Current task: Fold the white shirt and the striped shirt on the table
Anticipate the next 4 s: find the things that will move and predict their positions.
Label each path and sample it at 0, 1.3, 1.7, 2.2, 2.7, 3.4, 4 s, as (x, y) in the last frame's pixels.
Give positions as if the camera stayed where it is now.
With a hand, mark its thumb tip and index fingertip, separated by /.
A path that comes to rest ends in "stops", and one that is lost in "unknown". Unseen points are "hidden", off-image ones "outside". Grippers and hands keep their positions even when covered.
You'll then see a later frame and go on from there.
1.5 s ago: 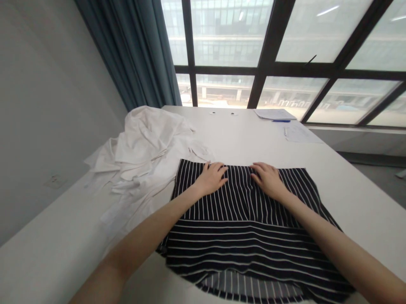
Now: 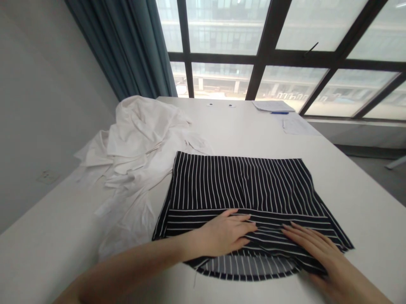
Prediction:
left hand: (250, 242)/(259, 230) (217, 261)/(235, 247) (212, 265)/(231, 245) (213, 195)/(225, 191) (206, 191)/(219, 191) (207, 191)/(216, 195) (212, 192)/(217, 194)
right hand: (305, 261)/(283, 231) (254, 239)/(238, 224) (260, 245)/(245, 225) (266, 188)/(260, 181) stops

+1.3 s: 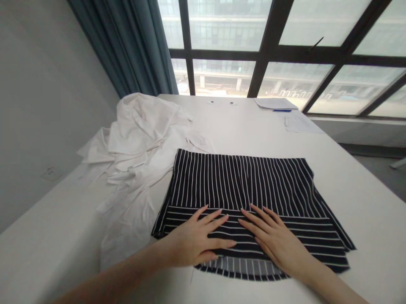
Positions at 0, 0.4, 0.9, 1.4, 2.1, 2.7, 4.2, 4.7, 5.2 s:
left hand: (217, 257)/(235, 244) (211, 261)/(231, 242) (214, 193)/(225, 189) (206, 188)/(219, 189) (207, 188)/(216, 192) (212, 190)/(217, 192) (212, 195)/(218, 180) (203, 184)/(204, 169) (226, 181)/(228, 165)
right hand: (254, 237)/(238, 221) (260, 243)/(245, 223) (267, 187)/(260, 180) (267, 187)/(261, 178) (267, 187)/(262, 178) (267, 186)/(261, 178) (270, 187)/(265, 174) (284, 179)/(282, 169) (253, 171)/(250, 160)

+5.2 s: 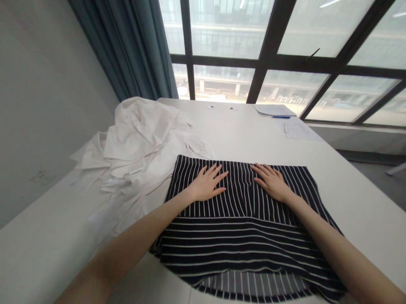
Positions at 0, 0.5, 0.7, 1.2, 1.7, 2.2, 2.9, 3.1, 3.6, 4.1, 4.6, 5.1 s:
black shirt with white stripes: (246, 219) (246, 218) (246, 218) (248, 218) (245, 219) (231, 222) (212, 222) (211, 223) (217, 223) (224, 221) (207, 219) (206, 222)
left hand: (227, 189)/(229, 172) (216, 182)/(220, 169) (215, 181)/(219, 170) (212, 179)/(217, 171) (231, 181)/(236, 176) (223, 179)/(228, 180) (197, 163)/(193, 166) (203, 174)/(196, 174) (220, 172)/(219, 165) (237, 211)/(241, 202) (180, 206)/(183, 194) (174, 237)/(171, 207)
right hand: (254, 178)/(251, 167) (297, 171)/(298, 167) (299, 172)/(301, 170) (303, 180)/(303, 180) (265, 185)/(260, 179) (251, 205)/(242, 201) (236, 266)/(218, 227) (235, 242)/(221, 222) (232, 165)/(230, 162) (250, 147)/(251, 149) (205, 148)/(203, 148) (202, 157)/(197, 155)

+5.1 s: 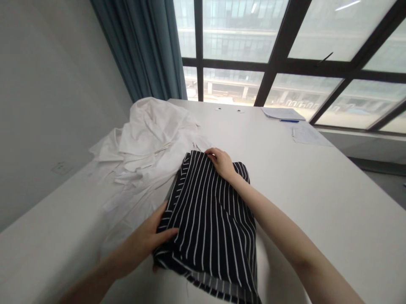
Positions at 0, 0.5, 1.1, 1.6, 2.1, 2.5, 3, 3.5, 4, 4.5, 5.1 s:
black shirt with white stripes: (211, 218) (205, 217) (205, 218) (218, 208) (218, 207) (218, 207) (217, 210) (220, 211) (218, 216) stops
left hand: (181, 229)/(178, 201) (173, 188)/(175, 183) (201, 172)/(205, 163) (212, 176)/(215, 170) (218, 208)/(229, 193) (204, 222)/(218, 217) (187, 244)/(203, 240) (209, 218)/(216, 210) (207, 269)/(221, 218) (202, 166)/(201, 163) (194, 157)/(193, 153)
right hand: (209, 156)/(204, 154) (202, 156)/(197, 154) (204, 245)/(196, 217) (250, 201)/(245, 190) (246, 220)/(239, 198) (256, 230)/(238, 222) (262, 272)/(249, 269) (255, 224)/(245, 217) (239, 275)/(229, 228) (250, 170)/(244, 165) (242, 159)/(241, 161)

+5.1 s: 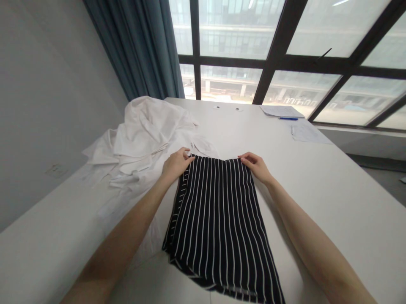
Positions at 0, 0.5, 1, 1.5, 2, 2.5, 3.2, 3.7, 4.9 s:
black shirt with white stripes: (219, 220) (219, 220) (219, 221) (219, 221) (229, 215) stops
left hand: (193, 158)/(191, 154) (190, 156)/(190, 154) (213, 178)/(215, 167) unknown
right hand: (242, 159)/(240, 161) (240, 158)/(241, 161) (236, 162)/(233, 162) (232, 165)/(229, 159) (227, 175)/(227, 162) (236, 178)/(233, 166) (212, 254)/(194, 236) (249, 191)/(240, 182) (237, 176)/(234, 164)

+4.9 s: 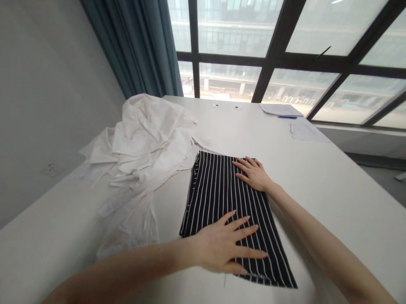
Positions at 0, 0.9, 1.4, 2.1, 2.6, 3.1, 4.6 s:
left hand: (249, 275)/(267, 255) (214, 198)/(219, 182) (215, 196)/(219, 181) (216, 195)/(219, 178) unknown
right hand: (237, 175)/(233, 163) (243, 188)/(238, 178) (237, 211)/(231, 194) (230, 229)/(221, 205) stops

